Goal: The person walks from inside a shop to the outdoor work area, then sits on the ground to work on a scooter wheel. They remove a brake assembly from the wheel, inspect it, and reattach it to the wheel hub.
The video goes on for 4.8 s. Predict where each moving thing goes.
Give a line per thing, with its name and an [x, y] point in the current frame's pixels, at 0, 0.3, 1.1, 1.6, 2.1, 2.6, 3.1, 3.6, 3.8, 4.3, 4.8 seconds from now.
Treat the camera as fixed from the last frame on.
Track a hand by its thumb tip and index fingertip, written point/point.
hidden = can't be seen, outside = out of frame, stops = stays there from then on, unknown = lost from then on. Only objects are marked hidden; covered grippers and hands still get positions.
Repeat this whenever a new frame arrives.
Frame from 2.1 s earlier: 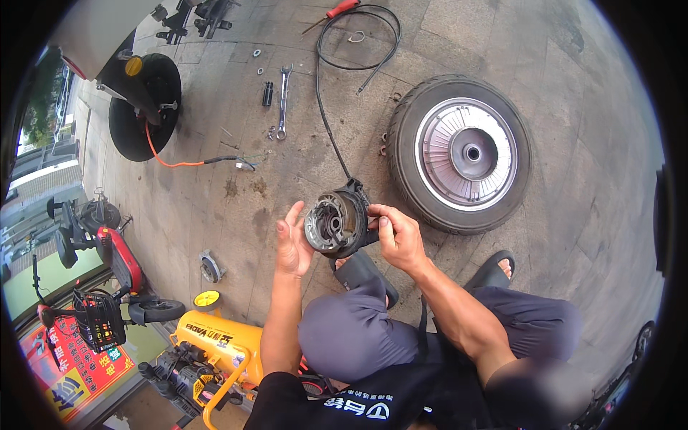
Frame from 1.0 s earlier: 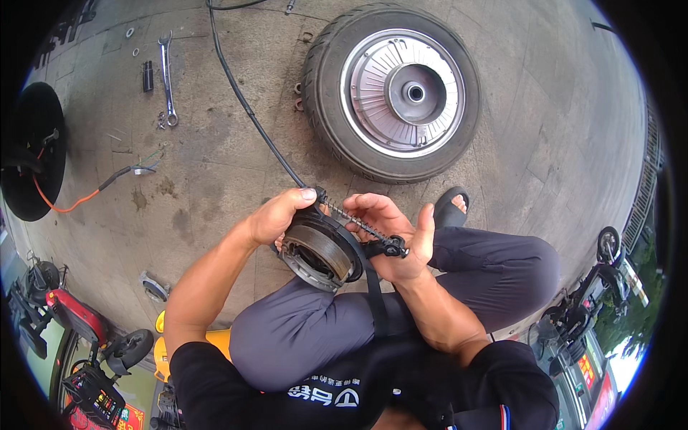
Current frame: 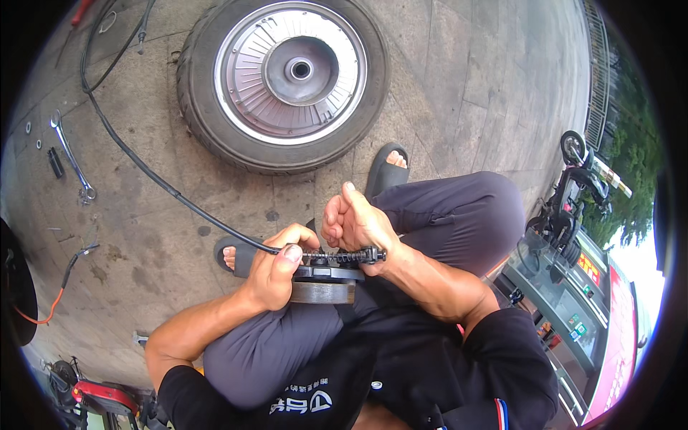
drum brake assembly: [325, 283] [324, 291] [335, 285] [337, 308] [317, 314] [309, 309] [315, 300] [316, 296] [312, 303] [300, 283] [283, 292]
black brake cable: [105, 124] [102, 136] [87, 211] [81, 211] [76, 221] [58, 227] [56, 215] [67, 228] [63, 230] [60, 236] [56, 237]
coil spring: [335, 257] [338, 262] [333, 262] [351, 281] [319, 278] [288, 269] [295, 267] [314, 254] [307, 254] [278, 237] [247, 237]
small dark adjuster nut: [383, 255] [392, 258] [383, 228] [397, 265] [376, 251] [347, 233] [351, 226] hidden hidden hidden [307, 202]
small metal barrel pin: [370, 256] [380, 259] [375, 233] [389, 269] [365, 264] [336, 239] [340, 235] hidden hidden hidden [287, 214]
left hand: [298, 249]/[311, 247] [309, 273]/[327, 240] [321, 327]/[347, 224] [330, 334]/[369, 242] [304, 332]/[350, 225] [285, 330]/[327, 220] [293, 323]/[329, 219] [300, 322]/[330, 208] [292, 326]/[327, 201] [278, 310]/[297, 196] [253, 313]/[277, 187]
right hand: [346, 181]/[331, 220] [351, 180]/[329, 216] [348, 172]/[334, 182] [449, 186]/[382, 198] [408, 224]/[330, 219] [351, 165]/[310, 170] [355, 209]/[352, 235] [349, 201]/[360, 216] [342, 201]/[360, 212] [300, 175]/[313, 198] [315, 210]/[293, 194]

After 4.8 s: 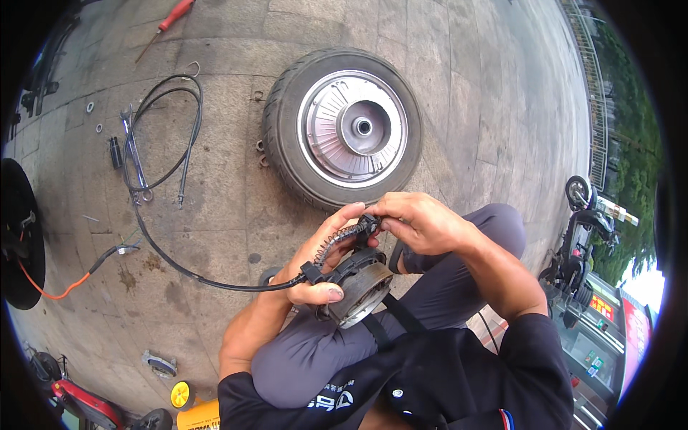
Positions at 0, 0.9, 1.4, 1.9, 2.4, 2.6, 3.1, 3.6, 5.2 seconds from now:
drum brake assembly: [357, 288] [359, 285] [352, 293] [342, 296] [353, 289] [364, 280] [369, 272] [358, 267] [351, 272]
black brake cable: [133, 201] [140, 188] [132, 196] [126, 197] [130, 201] [125, 203] [131, 207] [126, 206] [124, 222]
coil spring: [332, 241] [329, 251] [318, 256] [312, 264] [332, 254] [353, 257] [343, 254] [332, 245] [340, 265]
small metal barrel pin: [368, 224] [370, 220] [363, 224] [358, 231] [368, 221] [382, 218] hidden hidden hidden
left hand: [341, 296]/[360, 204] [337, 303]/[358, 237] [326, 309]/[349, 240] [313, 319]/[344, 246] [331, 320]/[349, 205] [358, 310]/[361, 207] [363, 292]/[366, 206] [351, 284]/[350, 201] [353, 295]/[346, 205]
right hand: [384, 225]/[368, 213] [391, 223]/[378, 209] [385, 229]/[376, 219] [378, 238]/[364, 219] [377, 222]/[364, 214] [371, 176]/[347, 191] [354, 185]/[307, 169] [354, 241]/[346, 227] [368, 249]/[349, 232]

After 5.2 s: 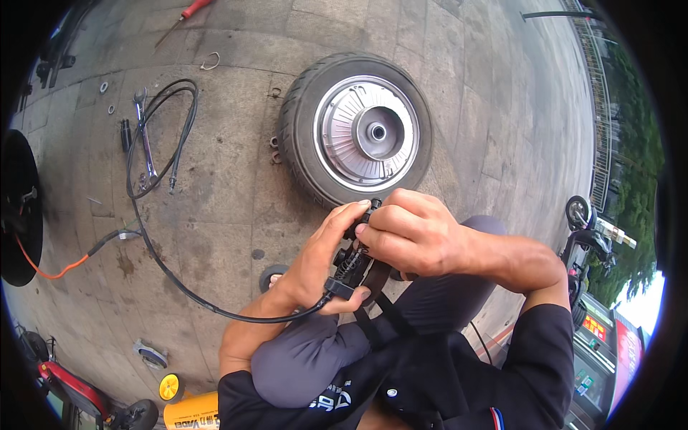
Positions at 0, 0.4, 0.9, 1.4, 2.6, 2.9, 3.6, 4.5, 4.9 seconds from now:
drum brake assembly: [362, 271] [362, 282] [360, 284] [351, 286] hidden hidden hidden hidden hidden
black brake cable: [134, 202] [132, 200] [128, 197] [116, 208] hidden hidden hidden hidden hidden
coil spring: [351, 263] [329, 252] [327, 246] [313, 244] hidden hidden hidden hidden hidden
small metal barrel pin: hidden [362, 226] [359, 223] [348, 220] hidden hidden hidden hidden hidden
left hand: [360, 295]/[361, 205] [341, 307]/[357, 208] [337, 301]/[354, 208] [327, 302]/[343, 204] unknown
right hand: [380, 249]/[364, 231] [383, 229]/[366, 215] [395, 220]/[387, 200] [378, 211]/[379, 200] unknown

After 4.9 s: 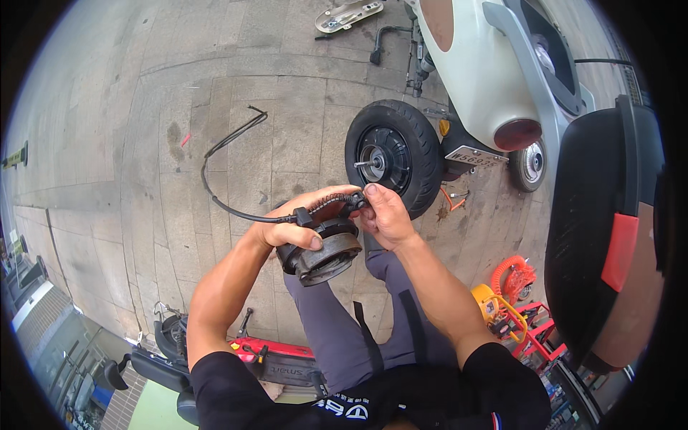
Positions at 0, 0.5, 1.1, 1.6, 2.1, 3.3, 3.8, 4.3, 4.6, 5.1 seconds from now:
drum brake assembly: [321, 250] [307, 182] [312, 190] [316, 199] [314, 200] [309, 194] [306, 195] [286, 198] [296, 198] [297, 204]
black brake cable: [204, 177] [221, 132] [246, 149] [245, 156] [244, 163] [233, 140] [233, 138] [219, 131] [227, 131] [216, 132]
coil spring: [329, 201] [318, 149] [322, 163] [325, 177] [323, 176] [318, 170] [321, 174] hidden hidden hidden
small dark adjuster nut: [364, 198] [338, 167] [340, 174] [338, 177] hidden hidden [341, 198] stops
small metal barrel pin: [355, 201] [331, 160] [328, 169] [333, 177] [332, 177] hidden hidden [311, 189] [321, 191] [330, 191]
left hand: [318, 245]/[358, 192] [306, 174]/[332, 155] [310, 186]/[327, 167] [314, 199]/[330, 174] [312, 195]/[327, 173] [300, 179]/[304, 178] [297, 182]/[301, 181] [282, 185]/[284, 184] [295, 185]/[297, 184] [300, 193]/[302, 191]
right hand: [369, 184]/[363, 197] [342, 160]/[337, 162] [344, 169]/[340, 171] [341, 174]/[339, 171] [337, 174]/[331, 171] [323, 174]/[324, 173] [328, 180]/[330, 179] [312, 175]/[313, 169] [291, 175]/[292, 173] [262, 157]/[264, 160]

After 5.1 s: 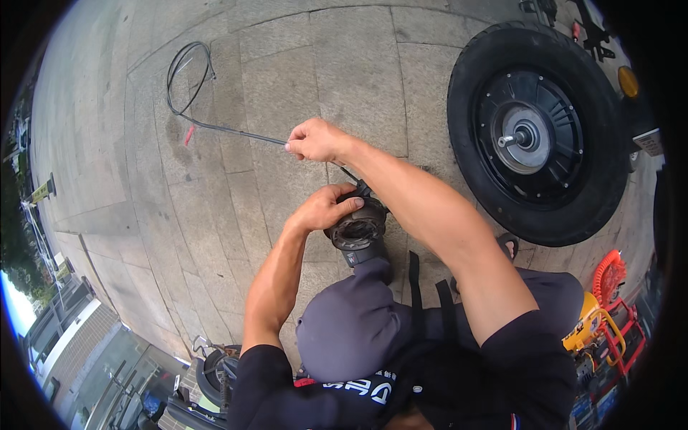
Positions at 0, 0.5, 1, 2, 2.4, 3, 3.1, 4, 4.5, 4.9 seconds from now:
drum brake assembly: [357, 224] [376, 235] [386, 165] [384, 153] [382, 146] [355, 150] [353, 150] [392, 131] [379, 108] [357, 131]
black brake cable: [193, 120] [184, 106] [179, 110] stops
small metal barrel pin: [411, 195] [425, 194] [417, 122] hidden hidden [356, 213] [347, 218] hidden hidden [431, 27]
left hand: [362, 205]/[362, 198] [379, 217]/[377, 197] [352, 131]/[370, 137] [328, 131]/[380, 135] [321, 147]/[384, 134] [298, 157]/[362, 123] [293, 155]/[364, 121] [324, 130]/[384, 118] [355, 137]/[343, 118] [344, 153]/[326, 132]
right hand: [282, 148]/[287, 153] [277, 164]/[280, 159] [469, 202]/[463, 151] [444, 196]/[433, 190] [411, 200]/[407, 189] [419, 241]/[410, 210] [434, 228]/[429, 196] [427, 168]/[437, 144] [425, 94]/[430, 89] [394, 128]/[401, 120]

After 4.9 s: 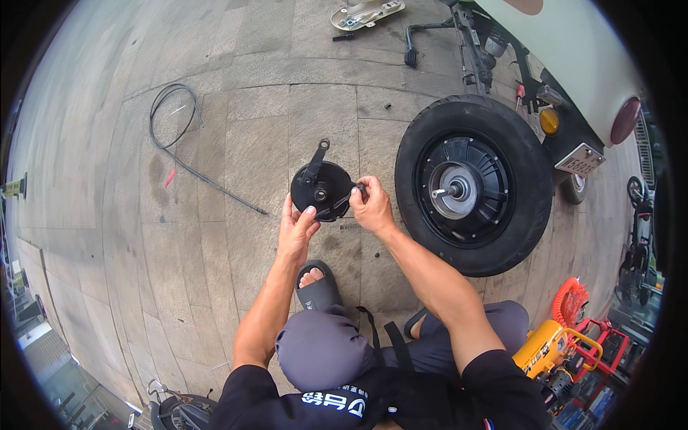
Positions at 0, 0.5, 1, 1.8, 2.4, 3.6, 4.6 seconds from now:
drum brake assembly: [321, 191] [287, 194] [274, 199] [278, 229] [314, 234] [313, 191] [330, 187]
small metal barrel pin: [388, 106] [388, 106] [390, 104] [348, 206] [343, 218] hidden hidden
left hand: [310, 208]/[295, 192] [251, 200]/[292, 175] [235, 199]/[288, 176] [243, 229]/[278, 212] [282, 226]/[316, 213] [292, 175]/[305, 182] [305, 185]/[305, 185]
right hand: [351, 190]/[358, 184] [351, 140]/[356, 138] [381, 107]/[387, 103] [346, 212]/[349, 203] [343, 219]/[342, 213] [351, 201]/[355, 193] [325, 207]/[359, 174]

